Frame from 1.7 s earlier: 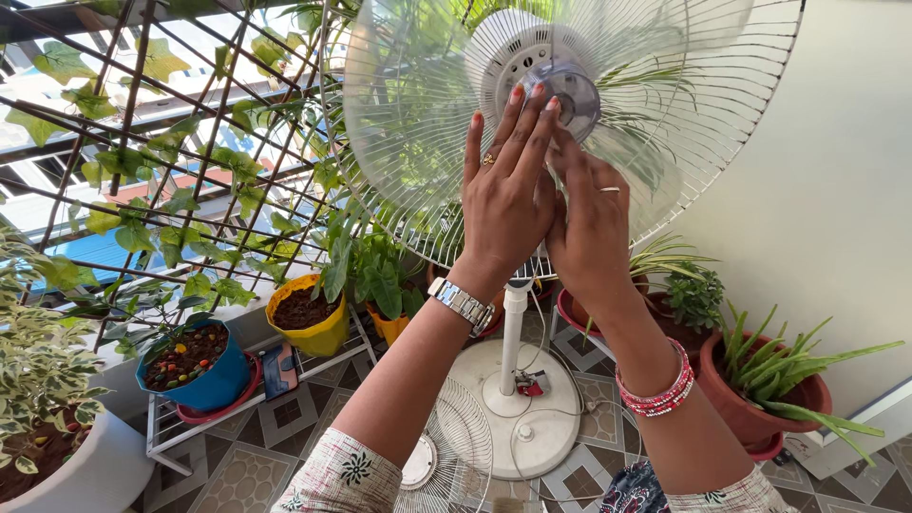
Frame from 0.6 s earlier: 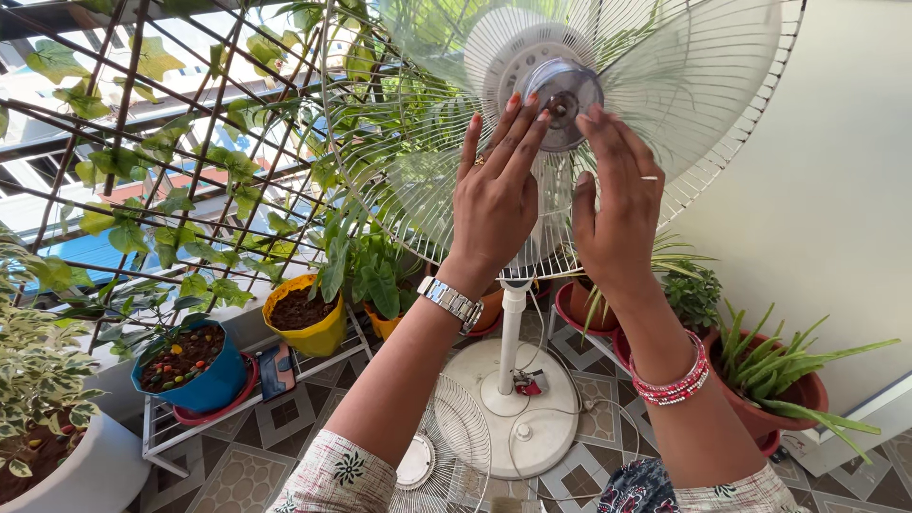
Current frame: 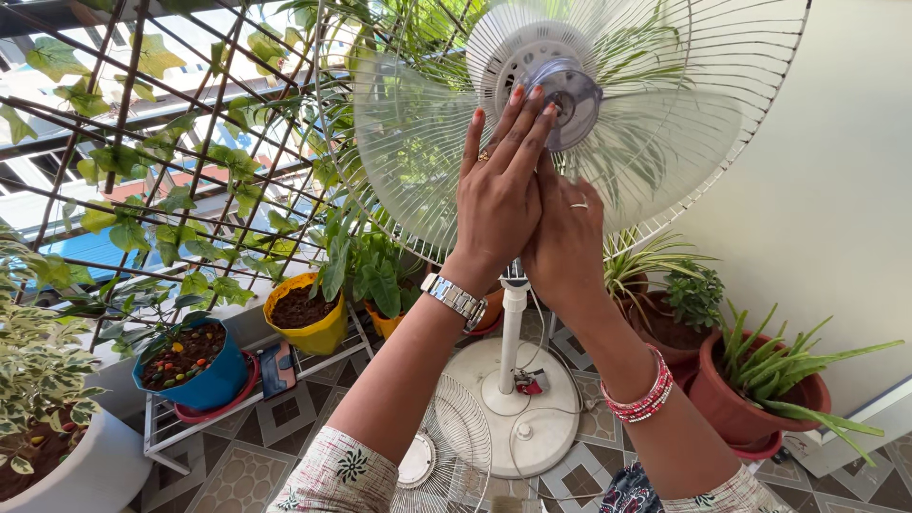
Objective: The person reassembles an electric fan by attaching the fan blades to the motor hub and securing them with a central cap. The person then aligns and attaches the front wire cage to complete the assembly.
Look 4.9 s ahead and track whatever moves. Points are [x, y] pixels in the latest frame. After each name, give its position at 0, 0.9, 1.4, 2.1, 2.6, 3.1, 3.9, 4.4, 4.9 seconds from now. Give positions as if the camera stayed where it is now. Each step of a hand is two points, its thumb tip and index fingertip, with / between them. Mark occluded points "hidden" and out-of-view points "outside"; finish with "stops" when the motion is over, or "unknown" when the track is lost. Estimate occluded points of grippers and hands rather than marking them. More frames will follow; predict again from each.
translucent fan blade assembly: [560, 105] [560, 103] [566, 94] [569, 87] [574, 87] [573, 84] [547, 127] [535, 168] [525, 202]
left hand: [531, 155]/[549, 102] [535, 154]/[547, 97] [541, 145]/[550, 90] [539, 143]/[551, 84] [545, 132]/[562, 76] [542, 126]/[569, 70] [534, 139]/[556, 94] unknown
right hand: [517, 216]/[541, 155] [577, 154]/[592, 92] [564, 141]/[579, 82] [565, 124]/[575, 97] [558, 124]/[572, 95] [567, 103]/[577, 100] [575, 128]/[572, 110] unknown

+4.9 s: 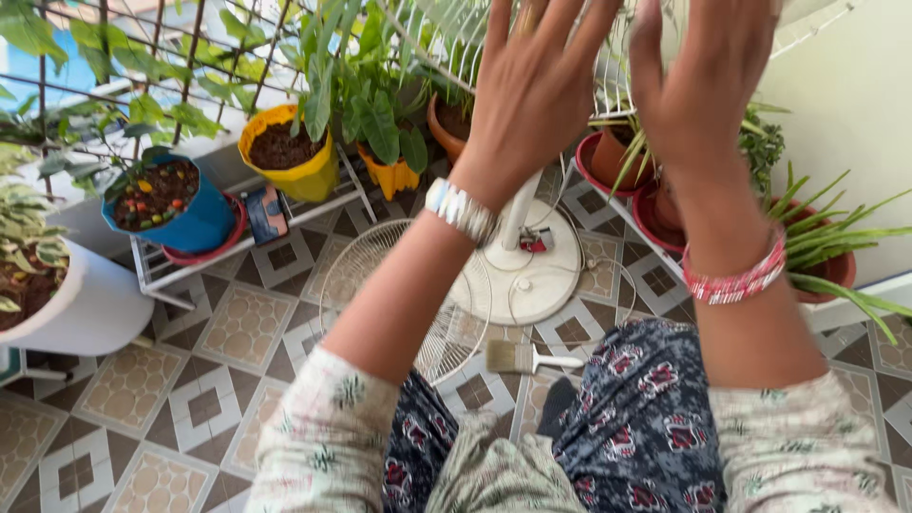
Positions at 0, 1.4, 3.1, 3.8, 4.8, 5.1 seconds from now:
translucent fan blade assembly: [606, 11] [606, 11] [606, 11] hidden outside outside
white blade cap: [523, 282] [517, 266] [812, 67] outside outside outside
left hand: [566, 60]/outside [519, 268]/[527, 258] [588, 119]/[623, 80] unknown

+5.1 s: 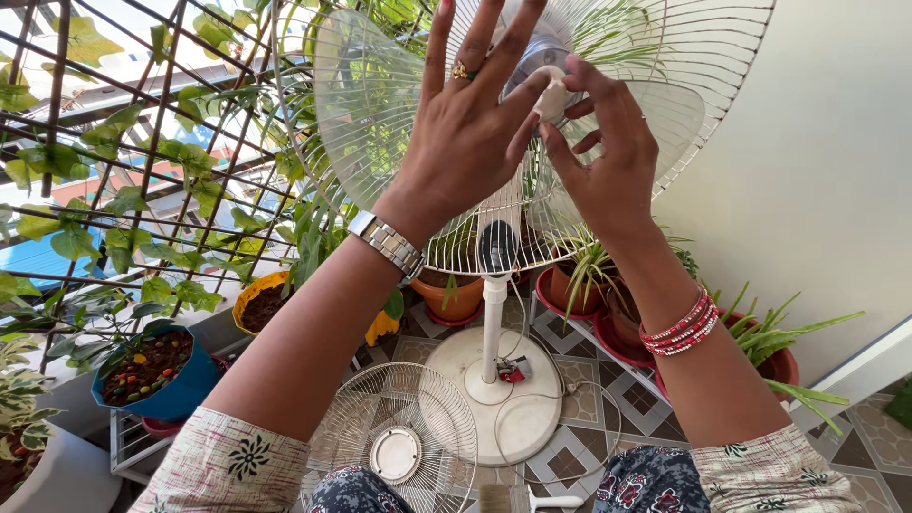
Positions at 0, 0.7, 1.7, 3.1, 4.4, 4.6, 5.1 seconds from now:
white blade cap: [549, 94] [541, 87] stops
left hand: [528, 117]/[541, 74] [535, 112]/[531, 74] [519, 109]/[542, 72] [525, 111]/[537, 73] [529, 88]/[534, 41] [529, 91]/[536, 47] [520, 86]/[522, 43]
right hand: [543, 126]/[572, 58] [561, 132]/[576, 73] [553, 114]/[561, 85] [548, 103]/[557, 71] [538, 108]/[554, 55] [538, 111]/[546, 66] [523, 103]/[565, 92]

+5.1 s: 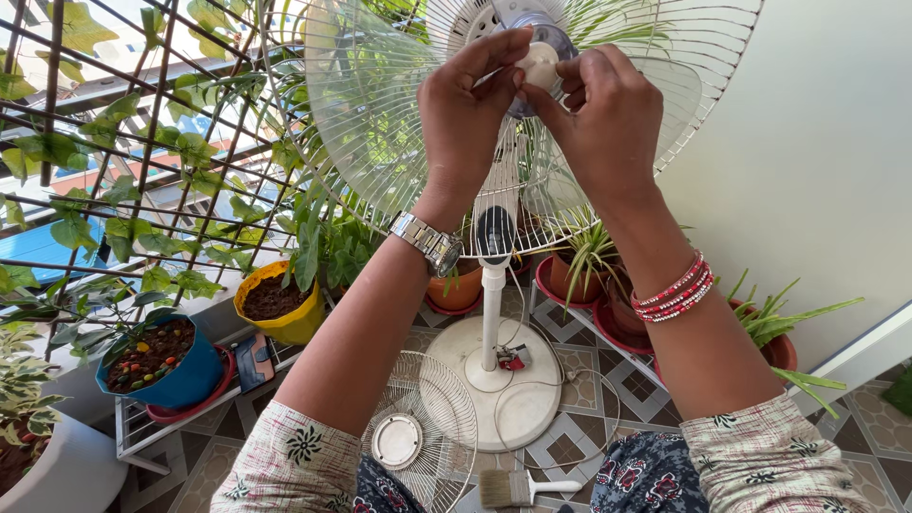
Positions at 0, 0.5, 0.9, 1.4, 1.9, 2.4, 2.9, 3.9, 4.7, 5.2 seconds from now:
left hand: [518, 74]/[520, 30] [517, 76]/[519, 32] [512, 76]/[520, 36] [522, 89]/[536, 57] [522, 98]/[532, 62] [512, 110]/[546, 61] [517, 109]/[542, 60] [513, 103]/[549, 58] [526, 113]/[534, 58] [523, 105]/[533, 50]
right hand: [521, 91]/[564, 79] [540, 94]/[540, 54] [523, 89]/[563, 78] [531, 89]/[544, 47] [536, 94]/[541, 50] [542, 95]/[557, 64] [551, 93]/[562, 81] [538, 96]/[559, 78] [554, 99]/[552, 51] [562, 101]/[570, 55]

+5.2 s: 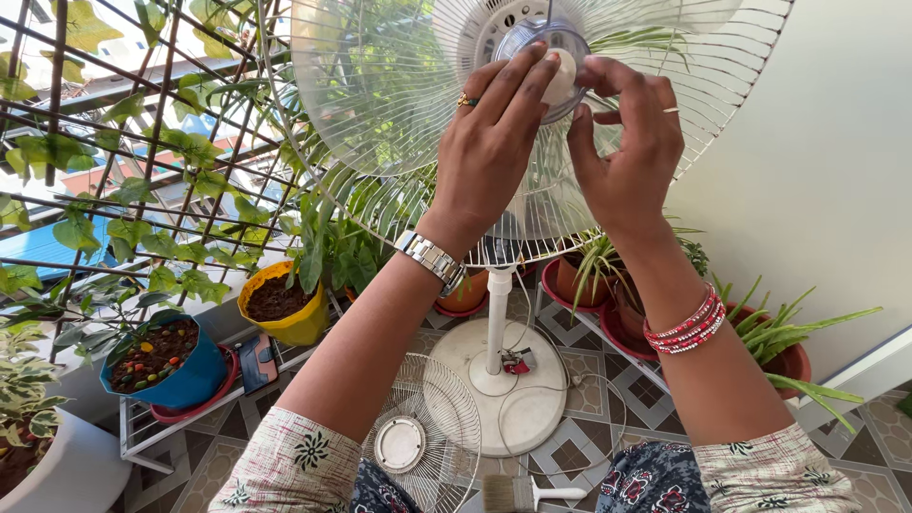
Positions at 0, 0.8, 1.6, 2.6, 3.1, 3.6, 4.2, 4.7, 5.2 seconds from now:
translucent fan blade assembly: [546, 68] [546, 71] [542, 65] [545, 66] [537, 73] [521, 71] [513, 70] stops
white blade cap: [554, 76] [555, 76] [551, 73] [552, 71] [543, 81] [529, 77] stops
left hand: [539, 110]/[551, 54] [517, 115]/[548, 48] [555, 104]/[541, 69] [549, 110]/[553, 61] [477, 146]/[486, 107] [383, 234]/[361, 204] [390, 231]/[372, 200] stops
right hand: [579, 106]/[589, 59] [550, 105]/[569, 65] [743, 75]/[728, 61] [587, 107]/[593, 73] [533, 105]/[554, 58] [526, 99]/[537, 57] [520, 106]/[519, 66] stops

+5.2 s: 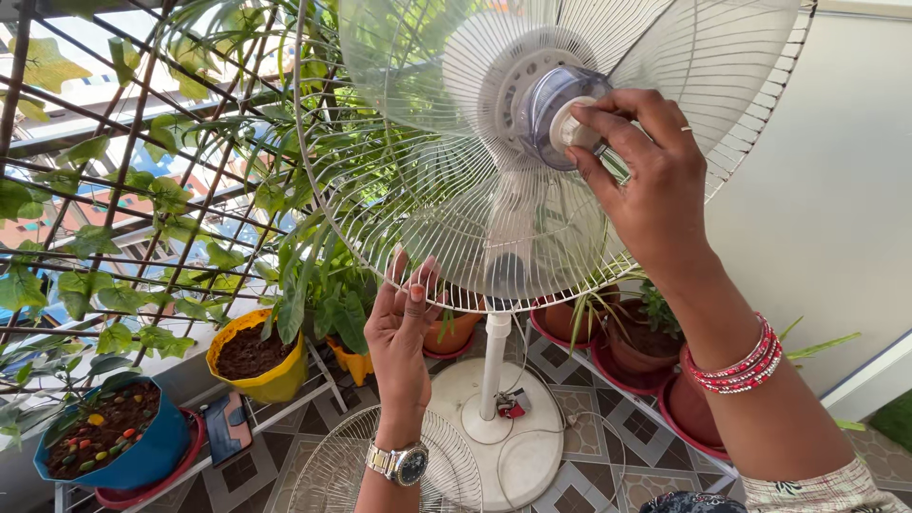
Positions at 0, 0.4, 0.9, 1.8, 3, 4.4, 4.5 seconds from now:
right hand: [571, 153]/[579, 119] [569, 153]/[576, 112] [568, 155]/[575, 115] [567, 153]/[576, 116] [550, 152]/[584, 113] [550, 148]/[605, 132] [550, 148]/[607, 136]

